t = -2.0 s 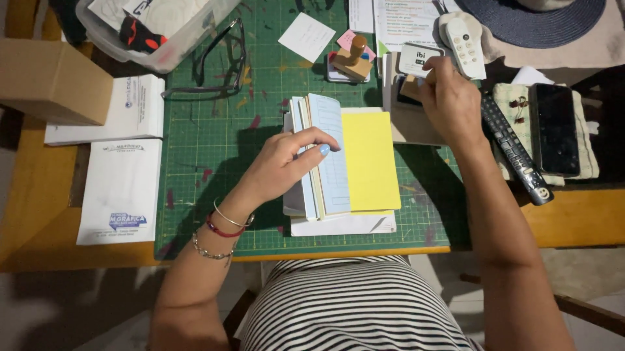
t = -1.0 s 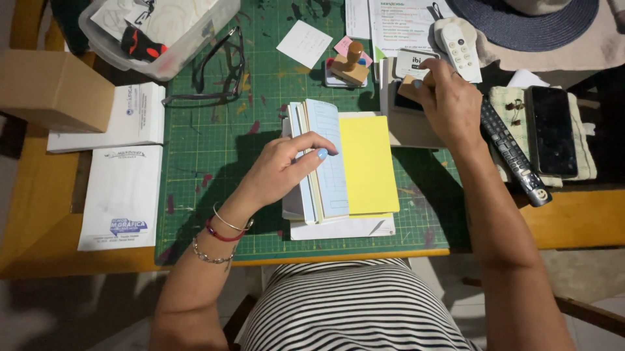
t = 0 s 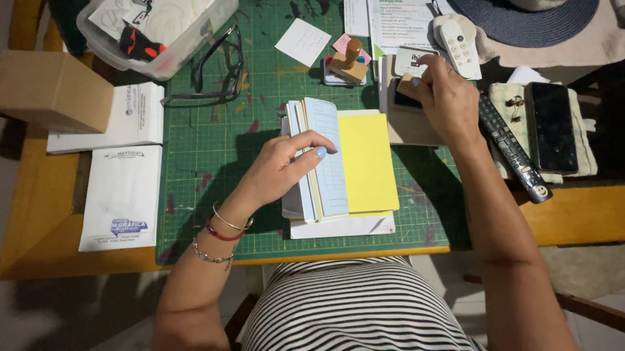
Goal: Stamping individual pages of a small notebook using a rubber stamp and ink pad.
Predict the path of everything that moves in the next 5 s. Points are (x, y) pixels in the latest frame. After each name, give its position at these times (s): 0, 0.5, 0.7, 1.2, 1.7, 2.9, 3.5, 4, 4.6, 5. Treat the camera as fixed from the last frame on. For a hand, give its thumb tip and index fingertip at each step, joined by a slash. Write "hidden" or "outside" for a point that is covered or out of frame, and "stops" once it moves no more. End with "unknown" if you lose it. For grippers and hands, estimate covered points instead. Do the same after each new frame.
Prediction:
wooden rubber stamp: (412, 87) (409, 88) (408, 87) (413, 87) (416, 92) (378, 101) (366, 119) (365, 120) (386, 106) (424, 89)
right hand: (422, 81)/(425, 64) (423, 81)/(421, 64) (424, 81)/(419, 64) (424, 80)/(422, 62) (426, 88)/(426, 68) (377, 103)/(383, 79) (368, 121)/(370, 98) (367, 121)/(370, 104) (388, 113)/(393, 88) (429, 85)/(446, 65)

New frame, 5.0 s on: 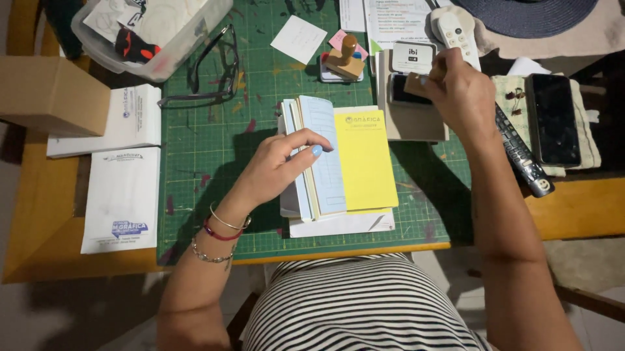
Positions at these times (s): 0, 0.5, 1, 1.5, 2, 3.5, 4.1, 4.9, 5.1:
left hand: (313, 151)/(330, 152) (313, 152)/(330, 151) (313, 152)/(329, 150) (313, 151)/(329, 150) (314, 152)/(330, 150) (323, 159)/(317, 143) stops
right hand: (427, 80)/(443, 59) (376, 127)/(375, 110) (380, 128)/(382, 111) (384, 128)/(386, 110) (386, 111)/(384, 108) (337, 180)/(326, 139) (339, 179)/(335, 122) (332, 196)/(334, 123) (332, 196)/(338, 119)

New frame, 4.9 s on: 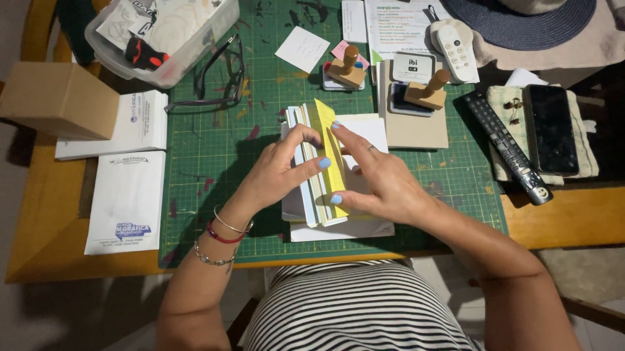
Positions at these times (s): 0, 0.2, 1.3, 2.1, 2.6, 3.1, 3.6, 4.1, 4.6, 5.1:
left hand: (327, 163)/(320, 147) (327, 164)/(320, 148) (327, 164)/(321, 149) (323, 160)/(319, 146) (317, 152)/(317, 142) (315, 153)/(315, 142) (313, 153)/(314, 141) (314, 154)/(315, 142) (314, 155)/(315, 142) (318, 162)/(315, 141)
right hand: (332, 200)/(335, 129) (333, 200)/(339, 126) (341, 177)/(347, 110) (329, 201)/(326, 139) (330, 204)/(326, 140) (332, 203)/(328, 130) (360, 152)/(355, 125) (371, 137)/(368, 148) (345, 174)/(333, 147) (336, 186)/(327, 150)

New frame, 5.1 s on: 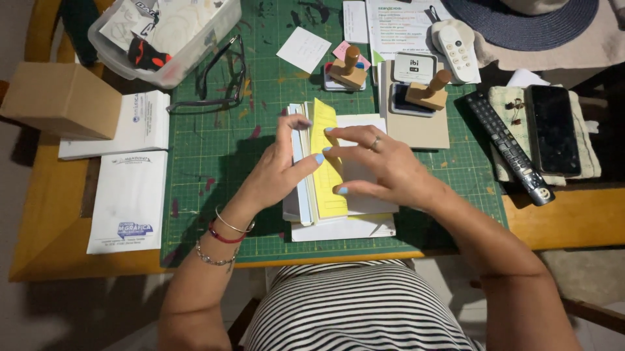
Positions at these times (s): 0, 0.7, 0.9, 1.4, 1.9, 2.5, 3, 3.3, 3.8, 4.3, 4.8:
wooden rubber stamp: (430, 93) (424, 86) (419, 93) (417, 90) (365, 119) (360, 124) (374, 113) (419, 88) (426, 87) stops
left hand: (320, 161)/(316, 140) (317, 158)/(328, 152) stops
right hand: (337, 185)/(328, 149) (430, 80)/(441, 72) (428, 82)/(437, 74) (420, 81)/(431, 72) (372, 116)/(376, 97) (364, 118)/(367, 106) (377, 113)/(385, 93) (427, 78)/(435, 69) (378, 120)/(375, 100) (371, 129)/(375, 120) (379, 123)/(383, 115)

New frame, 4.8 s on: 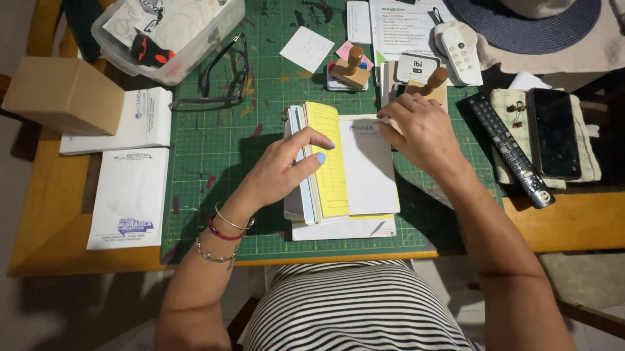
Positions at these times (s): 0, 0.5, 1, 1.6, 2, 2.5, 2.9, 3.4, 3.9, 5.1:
wooden rubber stamp: (430, 87) (430, 87) (430, 87) (430, 87) (430, 87) (430, 87) (430, 87) (430, 87) (420, 91) (415, 93)
left hand: (321, 164)/(330, 154) (321, 163)/(331, 151) (321, 163)/(331, 151) (320, 164)/(331, 153) (320, 164)/(329, 154) (316, 161)/(331, 130) (314, 156)/(335, 135) (323, 162)/(330, 144) (318, 159)/(333, 154) (319, 161)/(334, 155)
right hand: (380, 125)/(384, 117) (485, 343)/(408, 319) (375, 166)/(381, 121) (370, 156)/(383, 126) (374, 157)/(378, 132) (360, 198)/(341, 153) (346, 201)/(335, 154) (355, 185)/(346, 140) (424, 87)/(429, 72) (422, 85)/(422, 76)

